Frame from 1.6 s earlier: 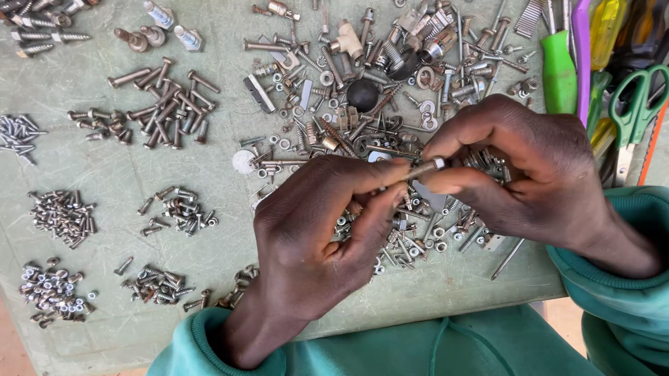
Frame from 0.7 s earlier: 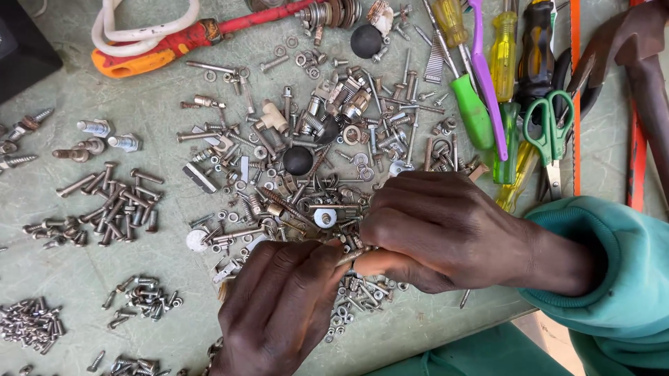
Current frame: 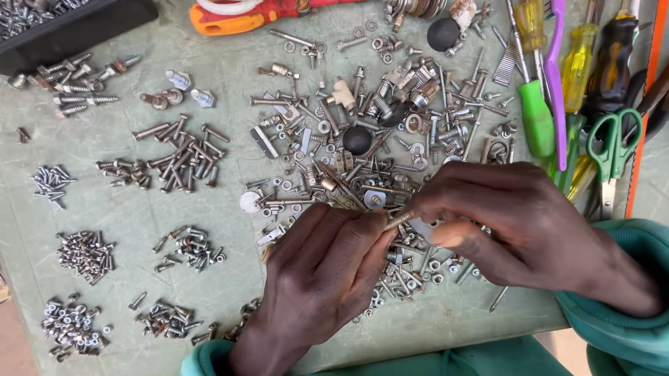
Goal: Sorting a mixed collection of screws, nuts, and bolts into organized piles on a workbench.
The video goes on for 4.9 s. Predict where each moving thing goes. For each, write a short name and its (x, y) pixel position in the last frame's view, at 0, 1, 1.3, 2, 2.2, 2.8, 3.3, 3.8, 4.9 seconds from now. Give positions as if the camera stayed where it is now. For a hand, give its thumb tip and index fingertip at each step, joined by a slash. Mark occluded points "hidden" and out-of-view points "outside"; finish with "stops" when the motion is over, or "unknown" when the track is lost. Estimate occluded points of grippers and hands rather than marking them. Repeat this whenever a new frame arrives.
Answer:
long steel bolt: (397, 220) (347, 181) hidden hidden hidden hidden hidden hidden hidden
bolt stacked with washers: hidden (473, 193) (473, 193) (473, 193) (467, 186) (454, 171) stops
left hand: (391, 230)/(386, 219) (339, 188)/(345, 166) (405, 214)/(401, 175) (438, 188)/(428, 160) (445, 191)/(437, 168) (444, 233)/(466, 226) (492, 264)/(516, 252) (477, 263)/(524, 239) (388, 178)/(434, 152)
right hand: (441, 236)/(418, 215) (464, 99)/(490, 89) (598, 49)/(566, 34) (515, 196)/(514, 167) (465, 193)/(486, 170) (450, 158)/(484, 147) (449, 161)/(477, 149) (522, 105)/(529, 130) (552, 269)/(450, 168)

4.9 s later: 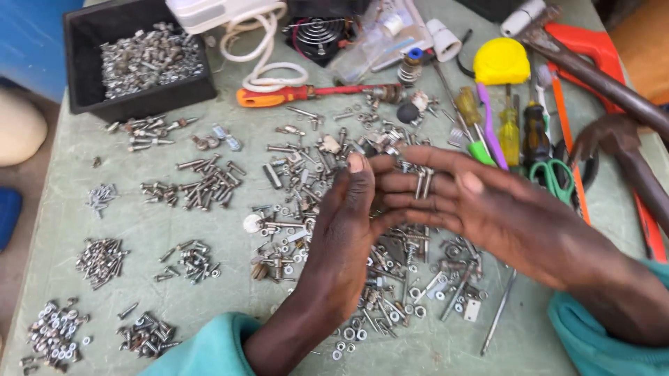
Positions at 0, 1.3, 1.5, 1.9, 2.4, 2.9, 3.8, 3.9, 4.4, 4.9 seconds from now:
left hand: (356, 161)/(397, 165) (172, 171)/(161, 190) (138, 190)/(156, 164) (169, 207)/(174, 195) (163, 200)/(160, 188) (169, 187)/(189, 161) (149, 205)/(171, 180) (140, 204)/(166, 172) (147, 207)/(192, 178) (232, 202)/(217, 156)
right hand: (457, 186)/(396, 150) (444, 173)/(425, 167) (446, 177)/(427, 172) (456, 166)/(438, 162) (454, 173)/(436, 169) (449, 178)/(432, 174) stops

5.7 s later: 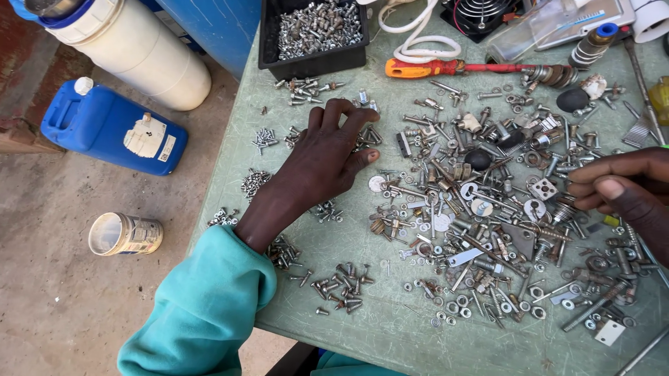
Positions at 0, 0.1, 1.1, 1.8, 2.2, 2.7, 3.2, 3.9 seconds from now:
triangular metal plate: (521, 239) (521, 239) (521, 239) (521, 239) (526, 240) (544, 229) (525, 225) (525, 225)
left hand: (374, 156)/(376, 120) (372, 156)/(381, 124) (366, 164)/(381, 143) (413, 218)/(443, 206) (426, 227)/(458, 205) (439, 216)/(464, 198) (446, 225)/(461, 218) (431, 164)/(433, 164)
right hand: (604, 183)/(581, 175) (603, 183)/(579, 176) (607, 185)/(579, 177) (590, 191)/(569, 182) (539, 249)/(519, 227) (568, 212)/(541, 211) (560, 201)/(539, 201) (519, 296)/(497, 269)

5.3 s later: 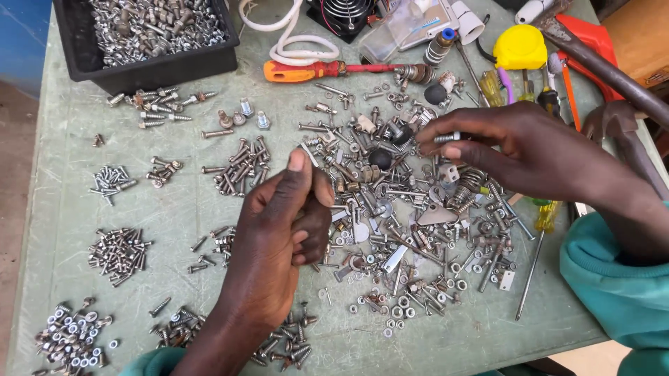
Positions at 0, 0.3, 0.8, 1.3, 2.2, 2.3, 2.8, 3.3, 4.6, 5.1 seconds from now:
shiny hex bolt: (447, 137) (458, 132) (466, 138) (474, 143) (439, 163) (435, 166) hidden hidden hidden hidden
rusty hex bolt: (225, 119) (225, 119) (225, 119) (225, 119) (225, 119) (225, 119) (225, 119) (225, 119) (225, 119) (203, 129)
left hand: (299, 156)/(325, 206) (321, 167)/(336, 215) (320, 164)/(344, 212) (331, 167)/(351, 215) (293, 155)/(346, 169) (272, 158)/(337, 164) (246, 168)/(319, 129) (349, 185)/(404, 215) (364, 193)/(410, 230) (373, 195)/(416, 230)
right hand: (447, 153)/(421, 141) (445, 148)/(453, 140) (465, 141)/(432, 133) (471, 130)/(445, 151) (444, 182)/(430, 178) (427, 191)/(406, 184) (309, 141)/(293, 117) (267, 86)/(247, 91) (234, 95)/(195, 67) (203, 141)/(188, 132)

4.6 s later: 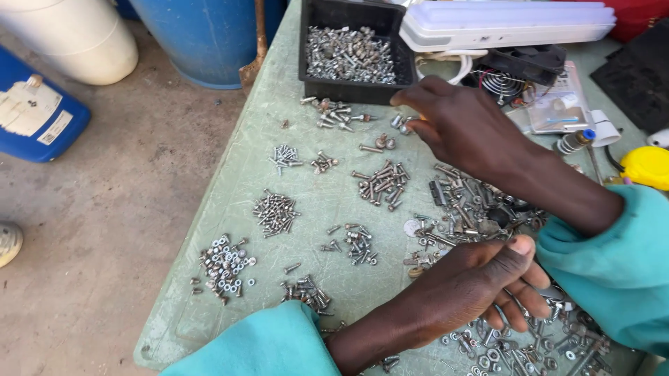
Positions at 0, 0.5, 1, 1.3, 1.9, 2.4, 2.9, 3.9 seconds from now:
red and orange screwdriver: (480, 130) (480, 130) (480, 130) (480, 130) (479, 133) (494, 104) stops
looped white cable: (455, 65) (455, 65) (455, 65) (455, 65) (463, 97) (474, 74) stops
rusty hex bolt: (380, 141) (369, 142) (366, 136) stops
left hand: (525, 239)/(541, 286) (534, 243)/(546, 289) (538, 245)/(547, 292) (536, 251)/(548, 295) (542, 263)/(549, 300) (557, 279)/(560, 317) (553, 282)/(555, 317) (533, 253)/(510, 225)
right hand: (413, 127)/(396, 98) (372, 152)/(366, 142) (383, 151)/(365, 136) (475, 117)/(458, 92) (482, 143)/(481, 121) (486, 115)/(511, 93) (535, 160)/(527, 153) (553, 261)/(550, 233)

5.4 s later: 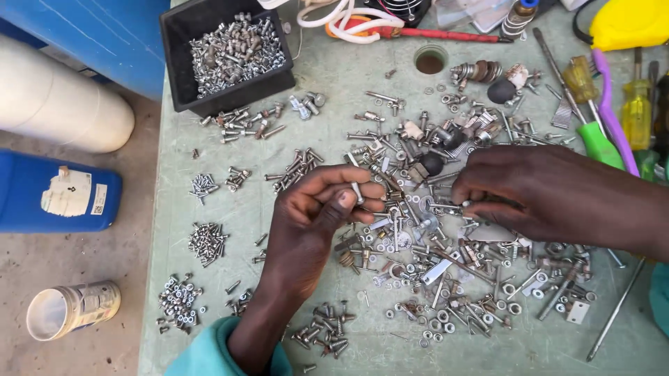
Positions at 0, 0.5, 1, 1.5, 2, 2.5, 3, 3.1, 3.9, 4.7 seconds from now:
slim silver bolt: (358, 193) (361, 201) (360, 196) (341, 185) (335, 186) (124, 155) (178, 154) (184, 157) (205, 158) (219, 157)
left hand: (356, 191)/(368, 177) (357, 194)/(363, 189) (352, 187)/(375, 187) (336, 177)/(355, 178) (328, 176)/(350, 180) (108, 158)/(127, 152) (165, 149)/(185, 145) (171, 150)/(192, 147) (196, 147)/(215, 156) (211, 146)/(230, 155)
right hand: (470, 214)/(466, 210) (477, 201)/(471, 197) (470, 153)/(458, 146) (510, 160)/(459, 162) (472, 124)/(446, 129) (430, 147)/(434, 130) (363, 180)/(357, 174) (320, 176)/(315, 168) (461, 134)/(403, 137) (385, 113)/(371, 111)

